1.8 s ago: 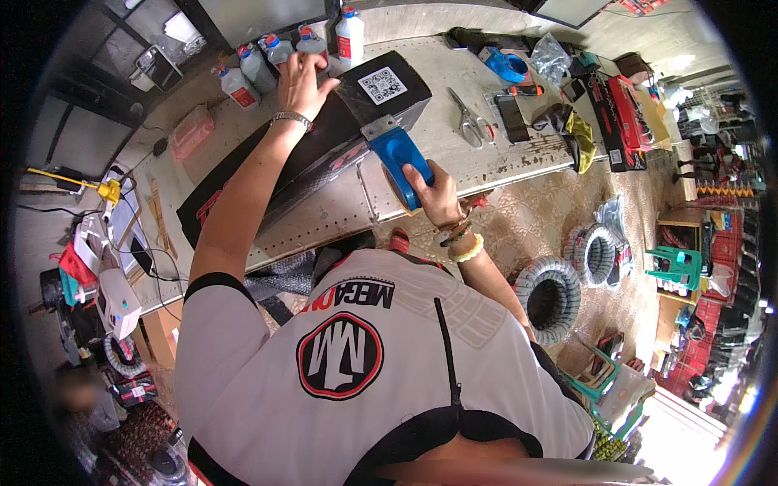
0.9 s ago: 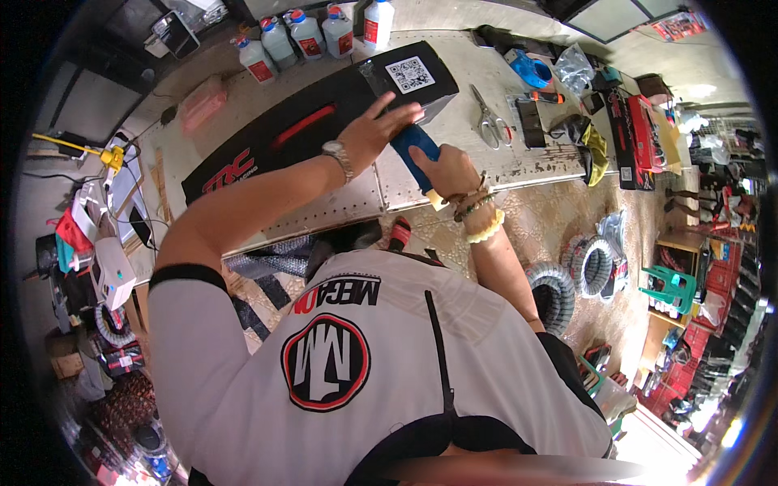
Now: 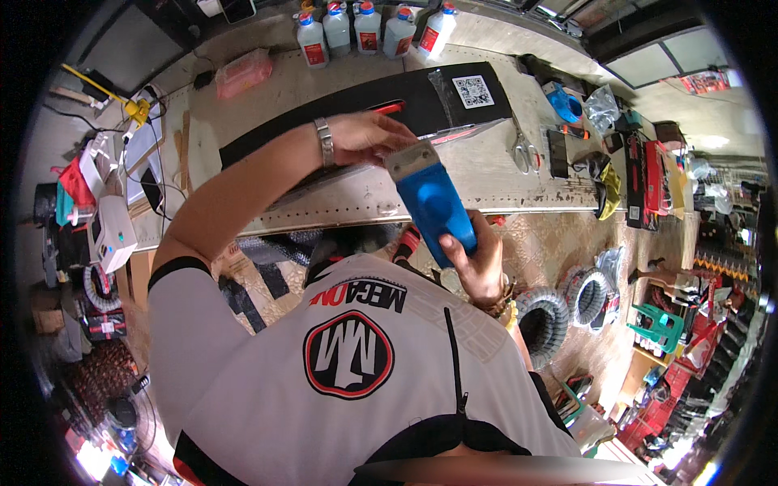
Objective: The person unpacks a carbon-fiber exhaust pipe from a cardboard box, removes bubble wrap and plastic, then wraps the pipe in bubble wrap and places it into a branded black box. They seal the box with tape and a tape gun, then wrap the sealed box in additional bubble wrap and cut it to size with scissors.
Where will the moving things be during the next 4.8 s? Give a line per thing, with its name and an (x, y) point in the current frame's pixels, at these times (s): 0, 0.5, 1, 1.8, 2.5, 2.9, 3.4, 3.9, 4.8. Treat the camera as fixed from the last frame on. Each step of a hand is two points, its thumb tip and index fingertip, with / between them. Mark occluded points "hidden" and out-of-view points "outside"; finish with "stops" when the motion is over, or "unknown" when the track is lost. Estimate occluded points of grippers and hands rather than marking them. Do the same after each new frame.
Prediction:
black TRC Racing box: (371, 115) (374, 131) (367, 129) (359, 131) (359, 131) (354, 128) (358, 128) (371, 126) (356, 125)
blue tape gun: (434, 204) (414, 160) (437, 226) (401, 239) (320, 225) (322, 211) (331, 221) (371, 224) (517, 178)
left hand: (408, 136)/(413, 145) (352, 83)/(363, 69) (377, 157)/(409, 112) (393, 212)/(389, 193) (312, 133)/(315, 134) (293, 176)/(312, 133) (297, 186)/(332, 167) (330, 202)/(343, 185) (240, 149)/(207, 150)
right hand: (442, 235)/(453, 223) (420, 163)/(432, 183) (440, 221)/(448, 228) (403, 252)/(421, 240) (332, 234)/(351, 233) (331, 207)/(354, 217) (336, 224)/(362, 234) (370, 224)/(394, 229) (392, 53)/(410, 23)

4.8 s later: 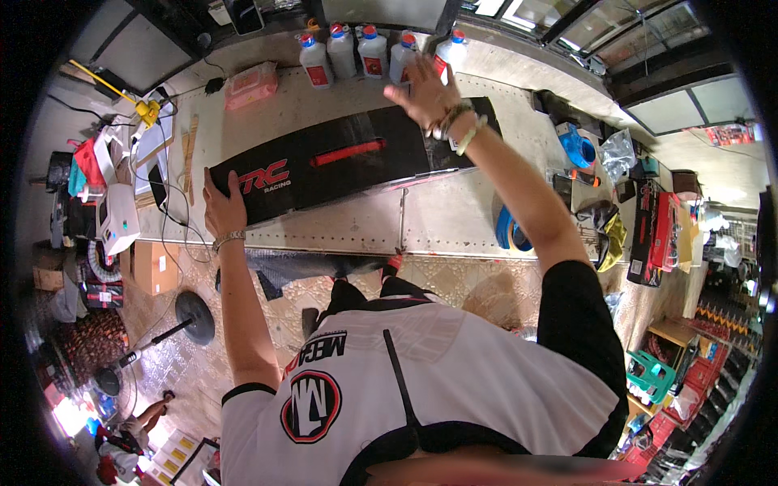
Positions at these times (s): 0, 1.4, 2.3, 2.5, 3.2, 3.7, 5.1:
black TRC Racing box: (350, 156) (307, 163) (281, 159) stops
metal scissors: (518, 193) (518, 193) (518, 193) (518, 193) hidden hidden (510, 167)
black bubble wrap sheet: (319, 265) (319, 265) (283, 264) (283, 277) (241, 327) (284, 168) (256, 160)
left hand: (232, 172)/(203, 167) (206, 192)/(199, 198) (284, 288)/(285, 278) (268, 283)/(260, 259) (136, 275)/(137, 267) (128, 121)/(117, 125) (207, 121)/(207, 117)
right hand: (384, 88)/(411, 53) (409, 191)/(428, 169) (295, 301)/(303, 275) (319, 343)/(306, 324) (702, 318)/(714, 289) (450, 100)/(468, 93) (494, 164)/(488, 160)

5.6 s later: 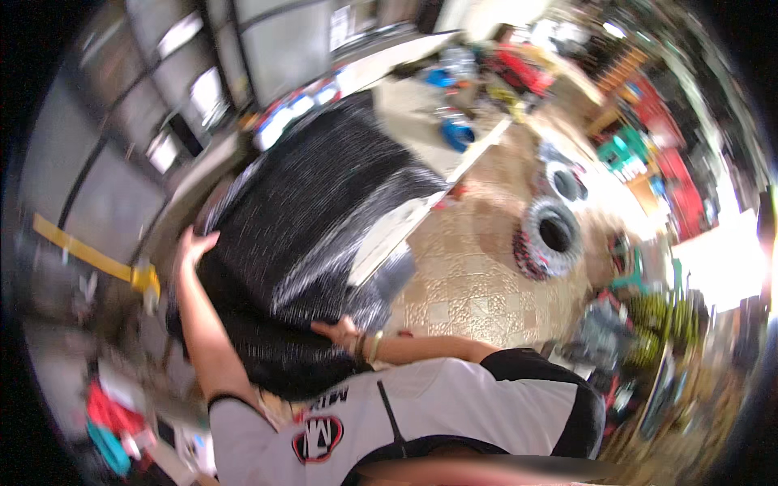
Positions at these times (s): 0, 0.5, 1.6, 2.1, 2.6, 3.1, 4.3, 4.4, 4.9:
black bubble wrap sheet: (310, 231) (434, 300) (499, 377) (435, 399) (464, 419) (471, 426) (415, 456) (423, 457) (459, 429)
left hand: (213, 235)/(187, 222) (275, 299)/(268, 269) (466, 311)/(445, 297) (380, 414)/(363, 412) (425, 437)/(406, 441) (414, 429)/(406, 427) outside outside outside
right hand: (314, 325)/(330, 319) (532, 307)/(538, 295) (516, 451)/(510, 446) (526, 444)/(528, 438) (563, 440)/(560, 438) (550, 455)/(543, 454) (430, 376)/(420, 374) (455, 363)/(449, 368) (508, 346)/(502, 338)

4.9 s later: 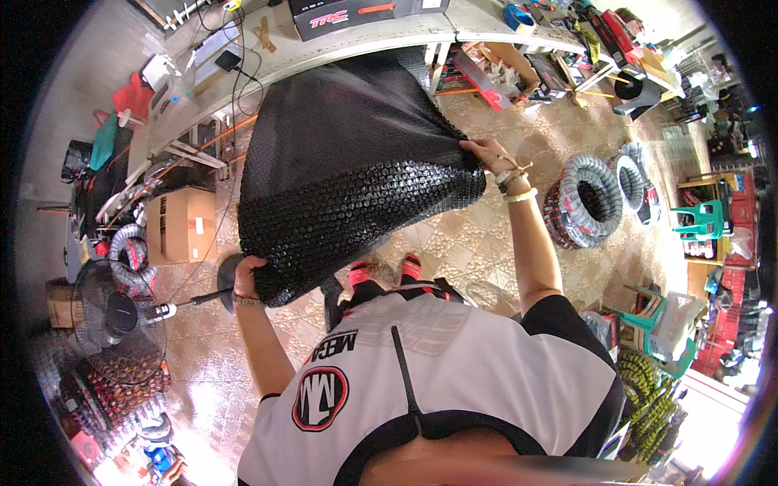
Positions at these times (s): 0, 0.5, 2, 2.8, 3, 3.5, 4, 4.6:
metal scissors: hidden hidden hidden (509, 2) (509, 2) (511, 20) outside outside
black bubble wrap sheet: (346, 176) (379, 190) (362, 18) (359, 10) (368, 12) (357, 43) (364, 23) (368, 12)
left hand: (257, 262)/(264, 256) (290, 275)/(296, 269) (273, 31)/(278, 31) (278, 25)/(264, 18) (309, 14)/(300, 15) (317, 22)/(300, 28) (334, 0)/(312, 8) outside
right hand: (460, 145)/(462, 148) (487, 149)/(475, 150) outside outside outside (521, 31)/(519, 24) outside outside

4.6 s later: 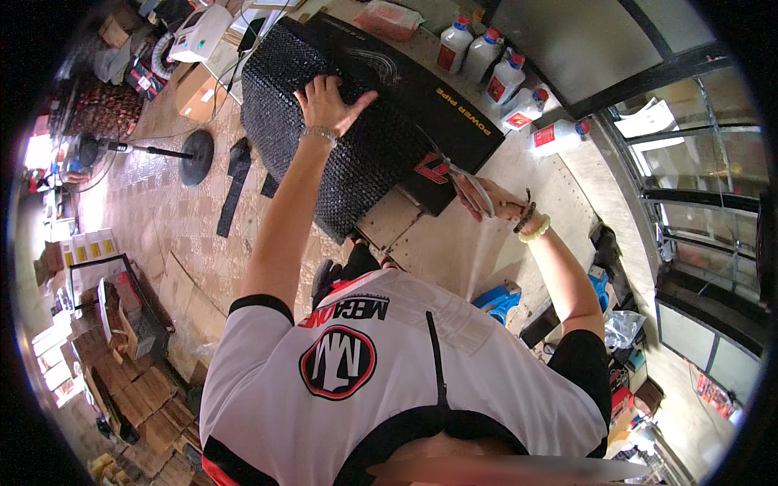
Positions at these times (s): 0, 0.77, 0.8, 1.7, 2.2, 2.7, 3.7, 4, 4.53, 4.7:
black TRC Racing box: (401, 107) (401, 107) (401, 107) (401, 107) (401, 107) (401, 107) (401, 107) (374, 99) (416, 76) (381, 72)
metal scissors: (459, 176) (430, 141) (431, 141) (419, 123) (377, 88) (271, 31) (503, 258) stops
black bubble wrap sheet: (328, 134) (307, 127) (305, 125) (304, 118) (299, 121) (305, 119) (251, 191) (266, 114) stops
left hand: (373, 98)/(335, 80) (394, 141)/(343, 82) (395, 142)/(345, 81) (399, 147)/(411, 125) (403, 151)/(416, 131) (405, 152)/(420, 128) (239, 151)/(231, 125) (279, 79)/(277, 76) (316, 18)/(314, 5) (282, 40)/(290, 17)
right hand: (457, 182)/(455, 194) (435, 136)/(446, 165) (434, 138)/(446, 168) (416, 122)/(433, 148) (373, 82)/(384, 102) (267, 27)/(283, 39) (485, 235)/(500, 232) (459, 232)/(471, 227) (529, 149)/(536, 167) (488, 163)/(517, 176)

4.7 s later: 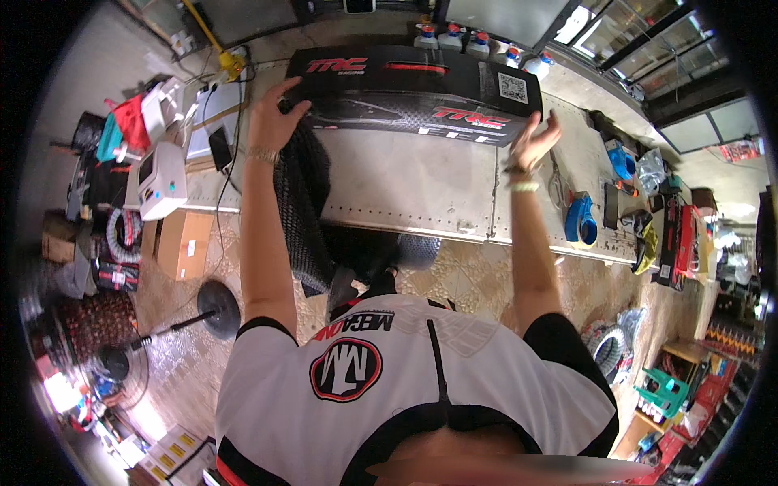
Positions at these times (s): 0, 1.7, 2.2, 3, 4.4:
black TRC Racing box: (411, 95) (414, 96) (414, 96) (414, 96) (414, 199)
black bubble wrap sheet: (304, 207) (442, 269) (394, 313) (413, 191) (442, 119)
left hand: (308, 105)/(298, 82) (305, 284)/(298, 283) (241, 307)/(239, 303) (267, 112)/(261, 107) (297, 155)/(294, 150)
right hand: (524, 116)/(543, 113) (536, 337)/(541, 337) (582, 326)/(584, 328) (611, 158)/(608, 162) (558, 205)/(546, 202)

